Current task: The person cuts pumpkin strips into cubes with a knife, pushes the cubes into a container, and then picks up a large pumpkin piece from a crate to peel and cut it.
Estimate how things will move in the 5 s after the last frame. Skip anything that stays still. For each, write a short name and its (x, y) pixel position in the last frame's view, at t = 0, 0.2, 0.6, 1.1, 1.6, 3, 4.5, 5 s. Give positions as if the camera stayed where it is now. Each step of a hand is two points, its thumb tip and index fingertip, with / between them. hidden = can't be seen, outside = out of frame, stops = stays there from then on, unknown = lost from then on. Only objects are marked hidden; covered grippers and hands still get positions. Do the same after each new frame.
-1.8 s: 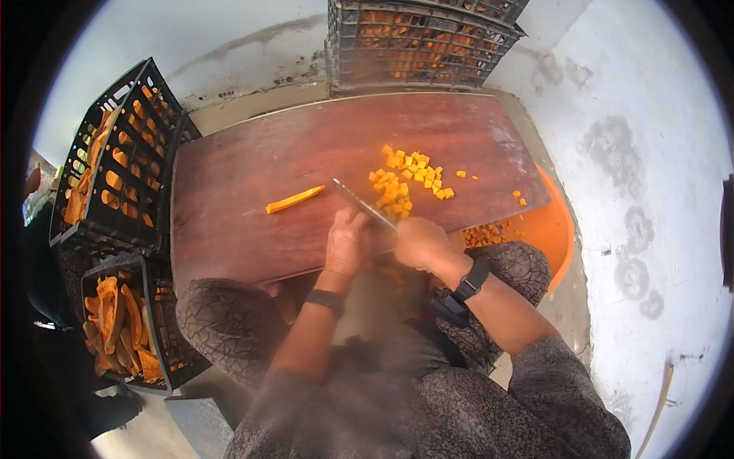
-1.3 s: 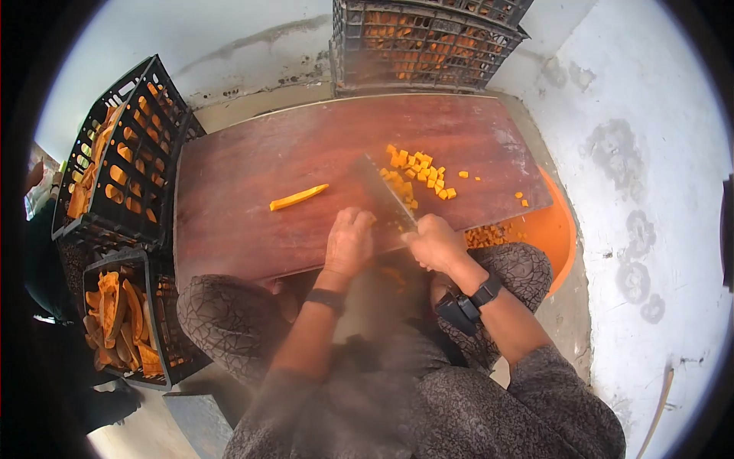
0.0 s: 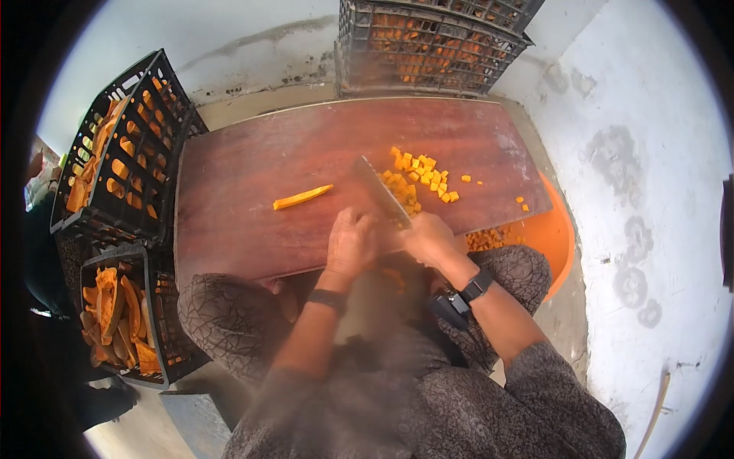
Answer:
steel cleaver with dark handle: (383, 195) (384, 201) (379, 211) (367, 200) (385, 201) (382, 197) (383, 207) (376, 213)
long pumpkin strip: (303, 197) (303, 197) (303, 197) (303, 197) (303, 197) (303, 197) (354, 216) (354, 220)
left hand: (368, 229)/(373, 221) (368, 227)/(373, 219) (369, 225)/(372, 221) (370, 228)/(373, 224) (370, 230)/(373, 223) (371, 227)/(371, 222) (347, 230)/(355, 218) (352, 237)/(359, 220)
right hand: (405, 235)/(410, 239) (408, 237)/(419, 241) (407, 250)/(416, 249) (402, 241)/(401, 240) (408, 237)/(421, 250) (405, 238)/(417, 245) (403, 247)/(418, 249) (401, 248)/(414, 250)

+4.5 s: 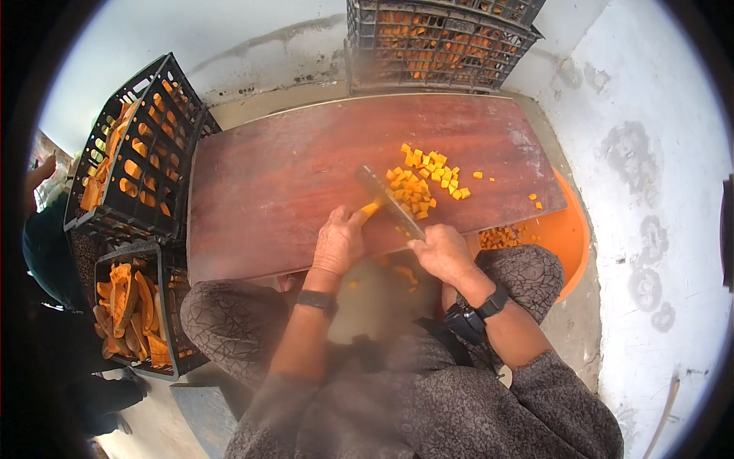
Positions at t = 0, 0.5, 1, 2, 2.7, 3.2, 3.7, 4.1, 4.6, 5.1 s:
steel cleaver with dark handle: (391, 204) (384, 210) (371, 194) (369, 207) (373, 200) (373, 211) (359, 202) (378, 196) (378, 211) (361, 199)
left hand: (355, 227)/(364, 215) (361, 235)/(368, 217) (363, 230)/(369, 217) (361, 231)/(369, 218) (362, 232)/(365, 218) (362, 229)/(367, 216) (364, 231)/(366, 220) (362, 230)/(365, 220) (367, 227)/(371, 219) (370, 232)/(375, 223)
right hand: (411, 244)/(426, 246) (409, 245)/(422, 247) (403, 235)/(405, 236) (406, 248)/(405, 245) (398, 238)/(409, 242) (401, 250)/(414, 251) (394, 241)/(399, 237) (403, 236)/(412, 239) (405, 249)/(416, 249) (396, 237)/(397, 233)

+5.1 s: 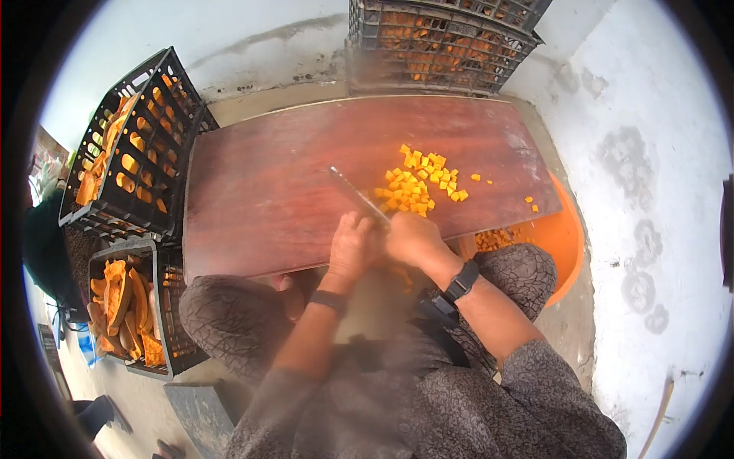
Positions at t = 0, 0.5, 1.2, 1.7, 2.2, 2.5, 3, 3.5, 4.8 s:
steel cleaver with dark handle: (361, 199) (379, 202) (371, 206) (378, 194) (376, 212) (374, 210) (374, 194) (380, 203) (376, 195)
right hand: (396, 237)/(396, 234) (406, 243)/(415, 246) (411, 251)/(412, 254) (400, 237)/(406, 240) (407, 249)/(417, 248) (405, 250)/(417, 253) (403, 240)/(403, 244) (406, 241)/(419, 248) (400, 237)/(406, 241)

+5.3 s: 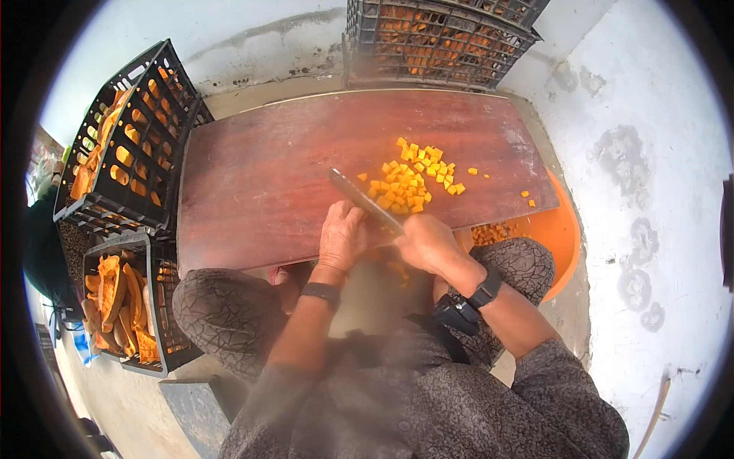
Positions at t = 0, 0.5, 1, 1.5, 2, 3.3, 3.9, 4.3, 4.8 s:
steel cleaver with dark handle: (367, 202) (353, 194) (365, 191) (368, 203) (364, 202) (464, 198) (487, 226) (476, 216) (446, 197)
pile of pumpkin cubes: (409, 178) (409, 178) (409, 178) (409, 178) (409, 178) (409, 178) (422, 183) (425, 177) (427, 163)
left hand: (359, 222)/(364, 214) (360, 222)/(362, 216) (361, 220)/(362, 215) (358, 221)/(359, 216) (357, 221)/(357, 215) (391, 234)/(364, 184) (407, 221)/(384, 168) (418, 204)/(399, 163) (429, 184)/(412, 163)
right hand: (397, 240)/(410, 240) (395, 238)/(394, 237) (393, 232)/(402, 233) (399, 243)/(409, 244) (398, 241)/(411, 251) (458, 229)/(456, 239) (481, 243)/(478, 247) (468, 234)/(465, 235) (429, 224)/(427, 228)

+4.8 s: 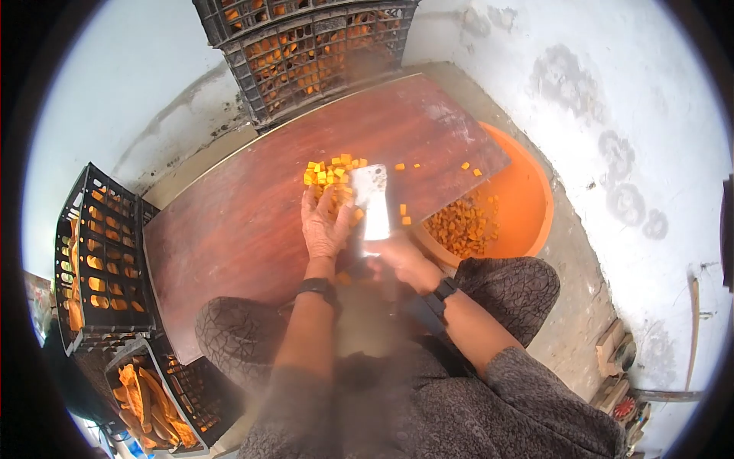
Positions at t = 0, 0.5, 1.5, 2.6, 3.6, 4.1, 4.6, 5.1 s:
steel cleaver with dark handle: (372, 209) (377, 208) (514, 206) (454, 214) (422, 207) (410, 211) (407, 209) (499, 214)
pile of pumpkin cubes: (338, 185) (350, 185) (335, 175) (336, 173) (385, 188) (384, 196) (398, 199) (486, 212)
left hand: (352, 203)/(330, 188) (368, 195)/(358, 184) (468, 237)/(462, 211) (310, 172)/(297, 162) (382, 186)/(379, 177) (374, 191)/(369, 178) (398, 197)/(396, 188) (473, 227)/(468, 202)
right hand: (364, 243)/(365, 247) (367, 244)/(368, 255) (503, 235)/(500, 245) (448, 236)/(443, 241) (418, 233)/(413, 236) (405, 237)/(401, 238) (400, 246)/(395, 249) (485, 246)/(483, 254)

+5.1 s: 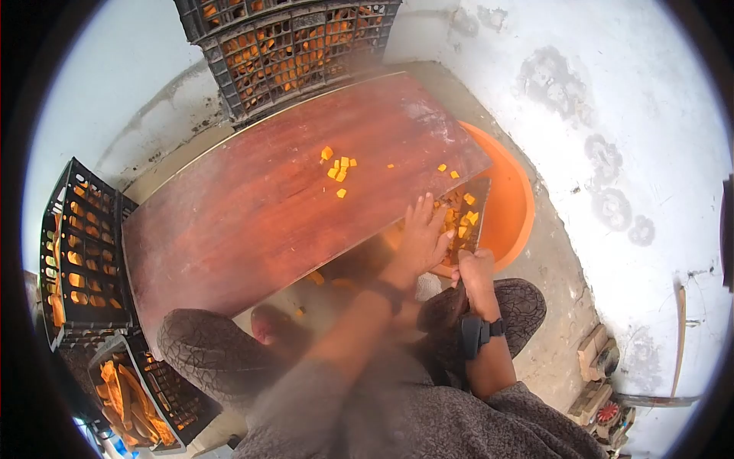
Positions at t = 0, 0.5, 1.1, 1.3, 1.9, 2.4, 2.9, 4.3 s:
steel cleaver with dark handle: (475, 218) (439, 196) (294, 222) (284, 231) (278, 233) stops
large pumpkin piece: (114, 389) (114, 389) (114, 389) (114, 389) (114, 389) (114, 389) (114, 389) (127, 402)
left hand: (446, 231)/(442, 204) (355, 217)/(356, 209) (129, 256)/(131, 243) (102, 338)/(99, 327) (163, 410)/(152, 406) (166, 418)/(162, 413) (173, 420)/(170, 416) (135, 392)/(126, 392)
right hand: (459, 250)/(457, 259) (431, 226)/(428, 226) (307, 244)/(303, 246) (299, 249)/(297, 252) (294, 252)/(295, 251) stops

